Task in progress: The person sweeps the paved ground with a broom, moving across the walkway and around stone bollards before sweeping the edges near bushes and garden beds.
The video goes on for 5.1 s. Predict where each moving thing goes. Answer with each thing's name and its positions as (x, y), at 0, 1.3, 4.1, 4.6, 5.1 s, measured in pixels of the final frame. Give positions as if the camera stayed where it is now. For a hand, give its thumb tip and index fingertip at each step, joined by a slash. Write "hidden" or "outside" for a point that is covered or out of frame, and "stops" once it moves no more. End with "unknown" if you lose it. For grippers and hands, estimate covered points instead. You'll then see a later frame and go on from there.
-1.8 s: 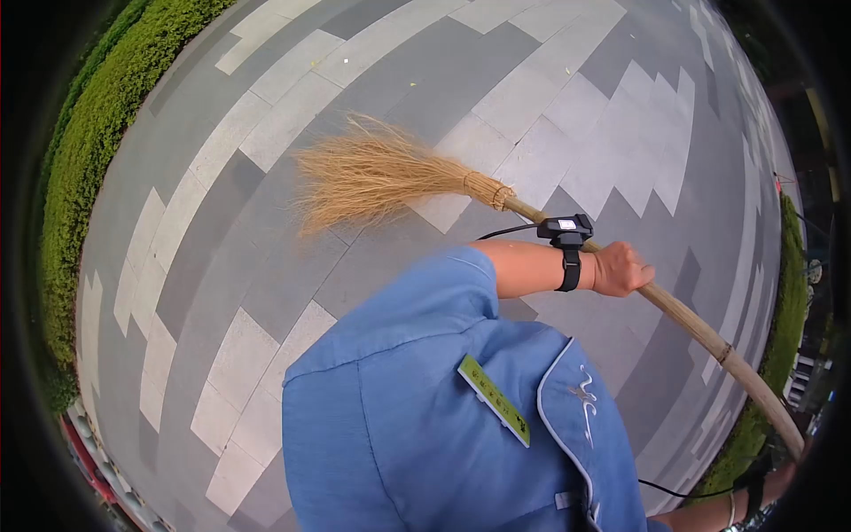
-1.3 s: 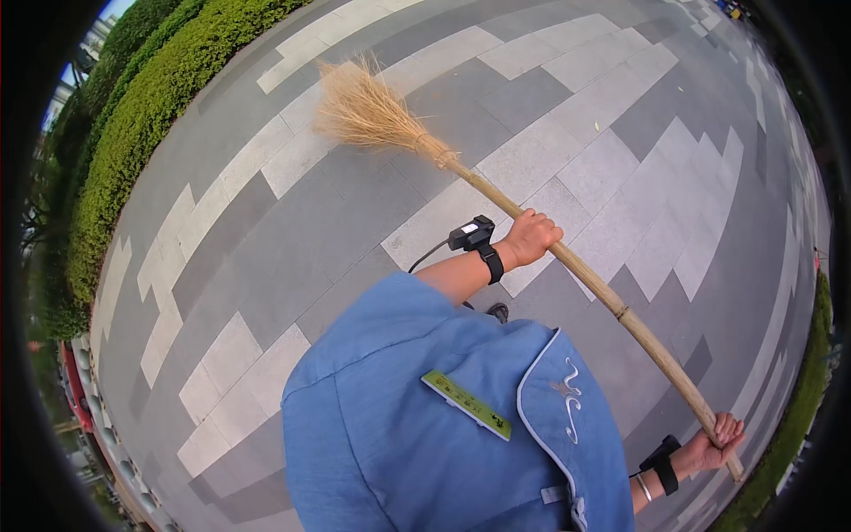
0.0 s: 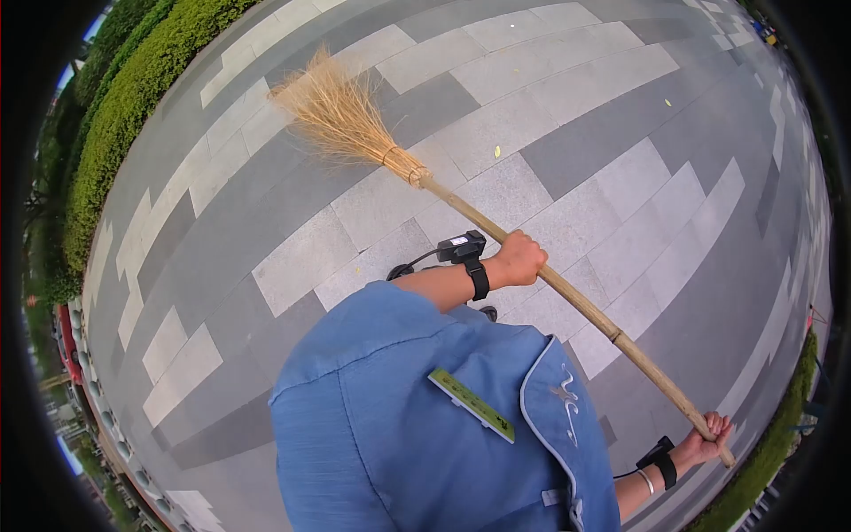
straw broom with bamboo handle: (487, 226) (698, 86) outside outside outside
left hand: (527, 266)/(529, 264) (700, 115)/(700, 113) outside unknown
right hand: (733, 421)/(727, 420) (808, 182)/(807, 182) outside unknown

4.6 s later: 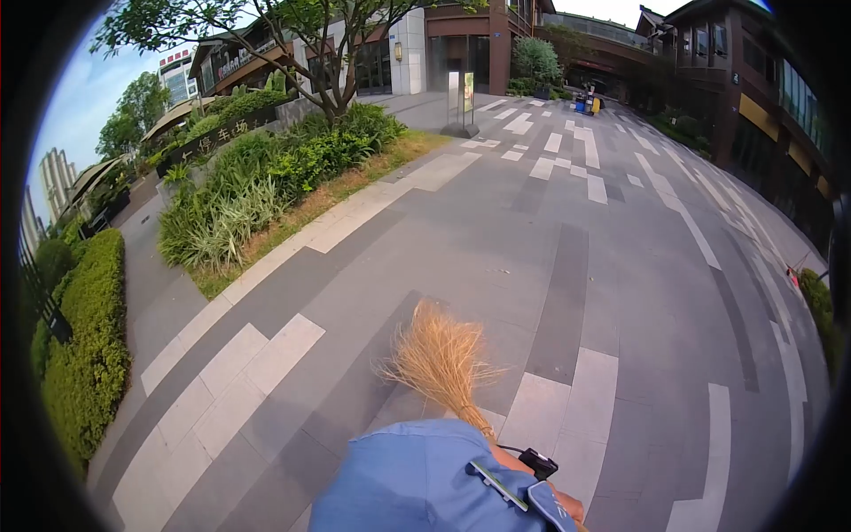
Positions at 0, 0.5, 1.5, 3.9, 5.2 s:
straw broom with bamboo handle: (514, 450) (456, 364) (570, 239) (596, 249) (637, 203)

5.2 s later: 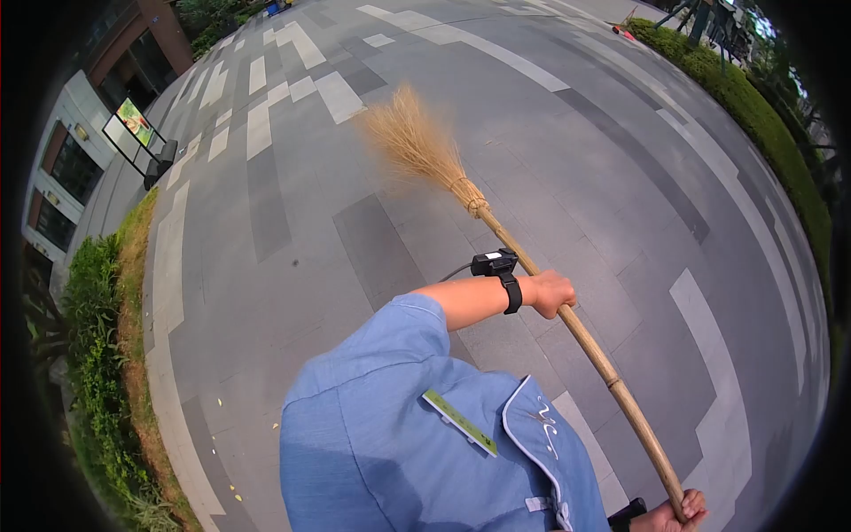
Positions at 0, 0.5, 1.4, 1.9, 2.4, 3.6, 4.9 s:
straw broom with bamboo handle: (523, 259) (522, 194) (454, 204) (588, 186) (648, 175) (719, 286) (478, 404)
left hand: (549, 305)/(557, 306) (515, 213)/(520, 210) (437, 237)/(435, 231) (562, 200)/(563, 199) (624, 187)/(625, 189) (691, 304)/(692, 309) (460, 358)/(459, 354)
right hand: (700, 515)/(687, 519) (622, 282)/(611, 289) (645, 212)/(633, 213) (719, 274)/(710, 272) (727, 247)/(721, 247) (619, 394)/(622, 381) (500, 120)/(509, 127)

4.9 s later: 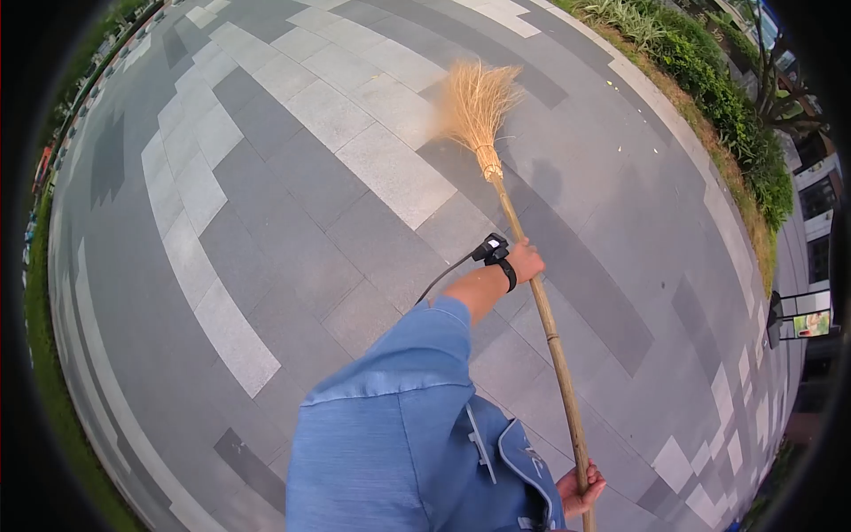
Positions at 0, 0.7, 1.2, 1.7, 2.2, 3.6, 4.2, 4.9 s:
straw broom with bamboo handle: (519, 233) (490, 164) (600, 129) (673, 241) (729, 223) (739, 222) (755, 198) (769, 230)
left hand: (530, 276)/(530, 280) (441, 177)/(445, 177) (594, 171)/(599, 174) (645, 244)/(648, 242) (689, 235)/(687, 232) (758, 238)/(759, 240) (754, 208)/(755, 209) (762, 240)/(763, 242)
right hand: (610, 486)/(597, 486) (652, 190)/(649, 194) (709, 281)/(701, 281) (753, 290)/(752, 293) (778, 210)/(778, 214) (823, 311)/(820, 308) (797, 255)/(794, 249) (793, 296)/(792, 292)

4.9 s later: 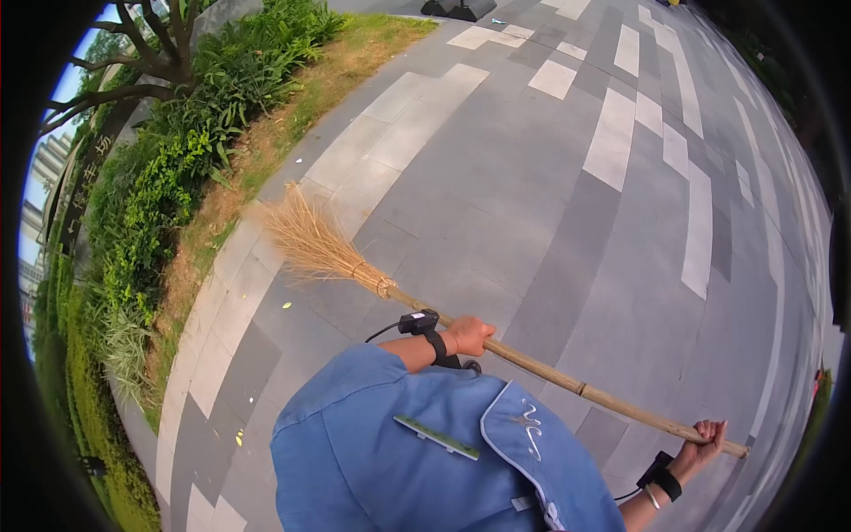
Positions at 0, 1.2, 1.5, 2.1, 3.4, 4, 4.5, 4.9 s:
straw broom with bamboo handle: (445, 321) (497, 83) (518, 47) (518, 21) hidden (296, 147) (342, 200) (389, 204)
left hand: (481, 346)/(486, 339) (512, 115)/(513, 115) (532, 67)/(532, 68) (531, 45)/(533, 47) unknown
right hand: (728, 420)/(717, 433) (669, 140)/(657, 146) (662, 102)/(652, 106) (535, 12)/(531, 13) unknown

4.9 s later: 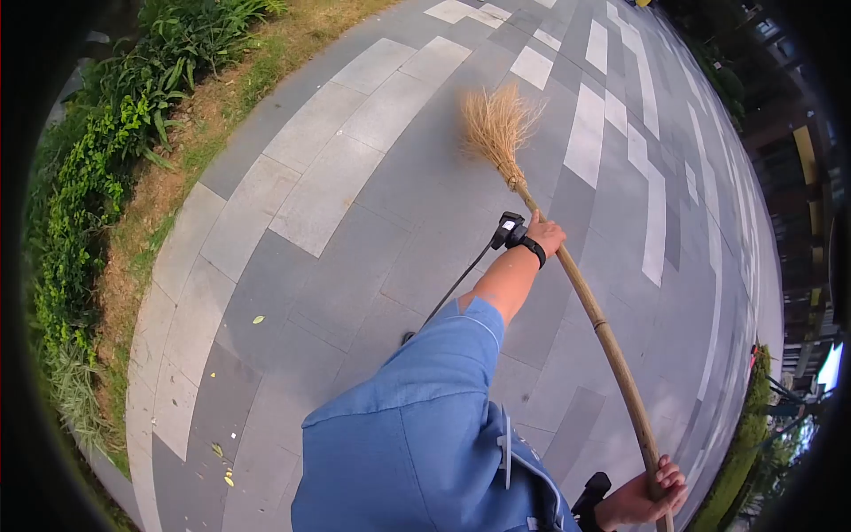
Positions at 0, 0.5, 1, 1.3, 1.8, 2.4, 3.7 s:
straw broom with bamboo handle: (558, 250) (336, 478) outside outside outside outside outside
left hand: (551, 248)/(557, 247) (350, 455)/(340, 456) (299, 516)/(291, 519) outside outside outside outside
right hand: (697, 486)/(675, 493) outside outside outside unknown

